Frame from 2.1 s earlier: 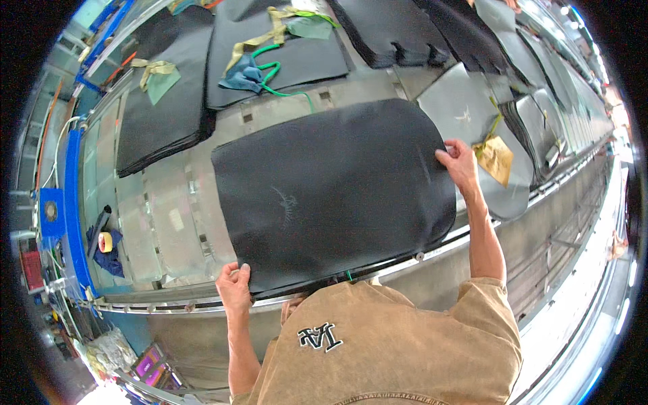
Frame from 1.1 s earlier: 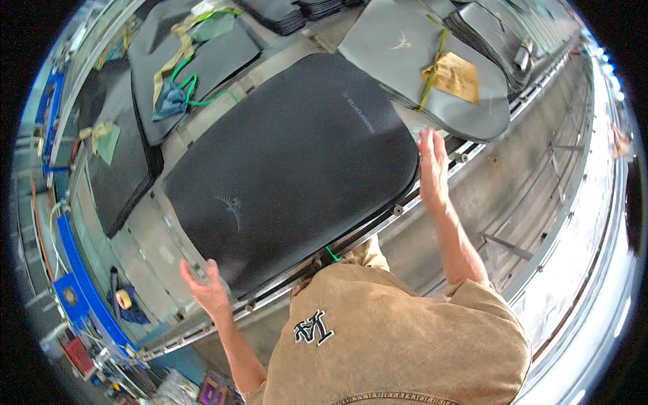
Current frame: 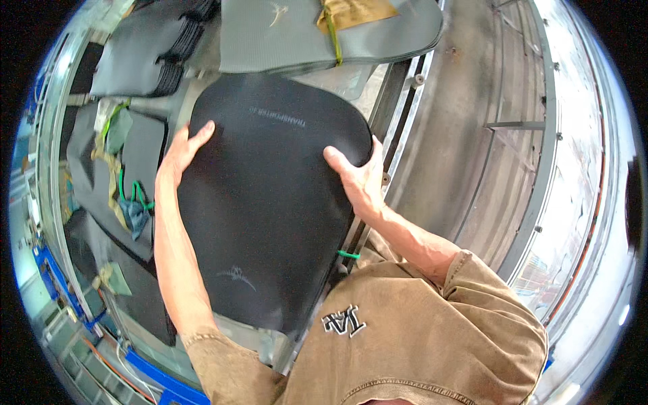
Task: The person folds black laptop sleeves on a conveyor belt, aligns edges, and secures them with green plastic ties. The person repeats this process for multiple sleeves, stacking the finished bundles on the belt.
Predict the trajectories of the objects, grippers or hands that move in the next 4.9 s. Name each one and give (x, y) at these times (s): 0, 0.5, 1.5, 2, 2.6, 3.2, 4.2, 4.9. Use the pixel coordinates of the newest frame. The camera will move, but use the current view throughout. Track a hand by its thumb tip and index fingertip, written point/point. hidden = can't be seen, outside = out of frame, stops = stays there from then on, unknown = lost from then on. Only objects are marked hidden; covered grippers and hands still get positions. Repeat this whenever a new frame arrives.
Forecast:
stack of black fabric panels: (268, 192) (266, 197) (256, 209) (255, 214) (249, 239) stops
green tie cord: (135, 190) (135, 190) (135, 190) (135, 190) (145, 191) (134, 201) (124, 224) (202, 295)
blue cloth scrap: (135, 216) (135, 216) (135, 216) (135, 216) (135, 216) (135, 216) (107, 167) (255, 315)
left hand: (213, 125)/(193, 118) (196, 147)/(169, 153) (223, 316)/(219, 317) (244, 289)/(237, 283) (361, 308)/(356, 309) (363, 234)/(360, 230) (383, 287)/(381, 282) (273, 294)/(259, 291)
right hand: (331, 153)/(367, 134) (337, 151)/(368, 136) (335, 111)/(349, 85) (326, 93)/(339, 69) (174, 179)/(169, 176) (122, 159)/(126, 158) (73, 158)/(76, 158) (265, 265)/(265, 270)

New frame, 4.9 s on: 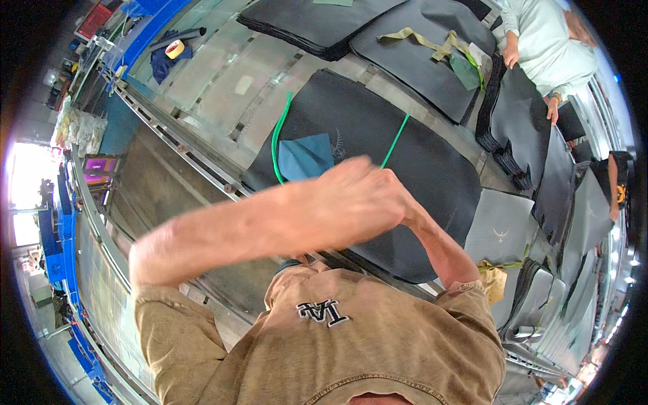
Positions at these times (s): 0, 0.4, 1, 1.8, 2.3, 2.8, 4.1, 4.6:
green tie cord: (390, 152) (382, 198) (377, 184) (380, 186) (370, 188) (342, 212) (353, 205) (339, 235)
blue cloth scrap: (306, 158) (345, 184) (315, 203) (314, 226) (310, 271) (312, 282) (306, 279) (319, 271)
left hand: (374, 217)/(380, 207) (402, 152)/(408, 145) (354, 231)/(350, 222) (340, 242)/(344, 231) (324, 255)/(324, 249) (316, 254)/(318, 258) (317, 250)/(322, 257) (328, 253)/(326, 259)
right hand: (358, 192)/(353, 190) (370, 206)/(365, 208) (355, 203)/(360, 207) (361, 241)/(361, 235) (357, 228)/(357, 220) (368, 227)/(358, 218) (361, 199)/(360, 198) (486, 161)/(464, 170)

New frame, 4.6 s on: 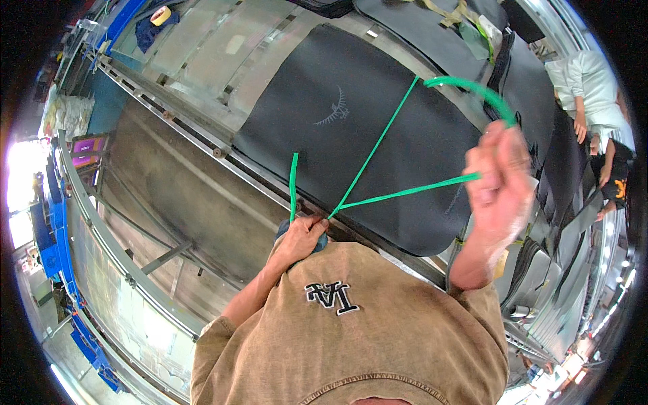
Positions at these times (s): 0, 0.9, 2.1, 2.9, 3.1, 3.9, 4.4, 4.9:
green tie cord: (346, 202) (314, 216) (298, 203) (314, 192) (348, 185) (335, 178) (324, 189) (344, 192)
blue cloth scrap: (318, 241) (325, 243) (331, 238) (328, 239) (328, 239) (329, 240) (322, 249) (255, 182)
left hand: (327, 220)/(324, 227) (346, 210)/(346, 216) (340, 207)/(338, 227) (343, 205)/(341, 224) (342, 206)/(341, 223) (345, 204)/(336, 214) (334, 203)/(330, 214) (303, 208)/(309, 193)

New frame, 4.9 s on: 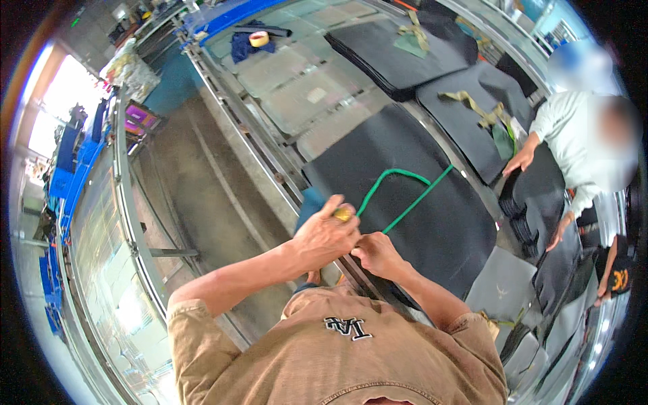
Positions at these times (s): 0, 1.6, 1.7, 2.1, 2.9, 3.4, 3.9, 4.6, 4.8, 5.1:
green tie cord: (385, 228) (386, 222) (387, 224) (396, 227) (389, 231) (240, 116) stops
blue cloth scrap: (310, 208) (363, 206) (361, 205) (342, 238) (358, 239) (338, 247) stops
left hand: (340, 241)/(350, 230) (360, 249)/(360, 249) (359, 250)/(359, 251) (356, 256)/(355, 246) (328, 243)/(326, 233) (266, 255)/(268, 257) (226, 272)/(228, 273) (205, 251)/(207, 254) (194, 236)/(196, 240) (185, 212)/(187, 216)
right hand: (356, 251)/(358, 248) (366, 245)/(365, 240) (365, 245)/(364, 239) (365, 253)/(362, 243) (392, 251)/(388, 246) unknown

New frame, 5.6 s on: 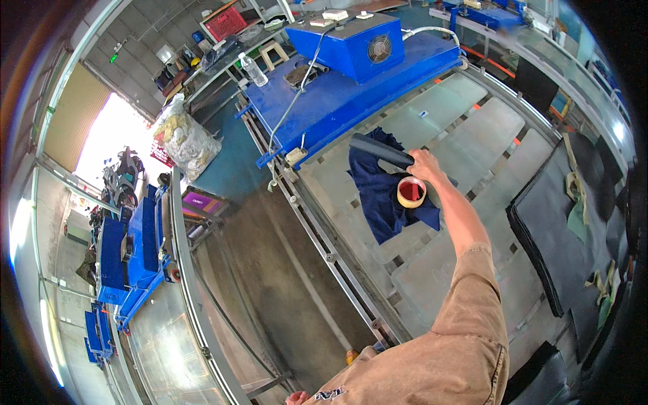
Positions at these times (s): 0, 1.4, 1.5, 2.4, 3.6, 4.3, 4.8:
rolled dark sheet: (390, 155) outside outside hidden (552, 387) (556, 385) (558, 394)
left hand: (301, 385)/(304, 388) outside outside (540, 399)/(537, 396) (541, 404)/(537, 403) (545, 377)/(560, 364) unknown
right hand: (413, 167)/(411, 156) outside outside unknown

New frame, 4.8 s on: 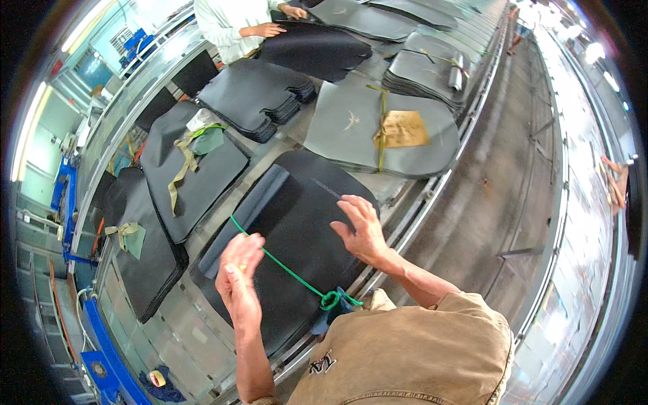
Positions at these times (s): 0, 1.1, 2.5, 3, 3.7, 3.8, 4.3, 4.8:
khaki fabric tie strip: (437, 58) (437, 58) (437, 58) (437, 58) (437, 58) (437, 58) (443, 67) (435, 71)
left hand: (224, 265)/(243, 236) (525, 239)/(516, 239) (441, 68)/(437, 69) (458, 80)/(457, 76) (462, 88)/(463, 79) (463, 86)/(463, 79) (457, 77)/(448, 73) (453, 76)/(449, 75)
right hand: (335, 226)/(341, 204) (471, 276)/(472, 271) (506, 157)/(503, 155) (490, 86)/(485, 82) (466, 80)/(464, 77) (467, 82)/(463, 78) (467, 84)/(465, 85) (424, 67)/(422, 65)

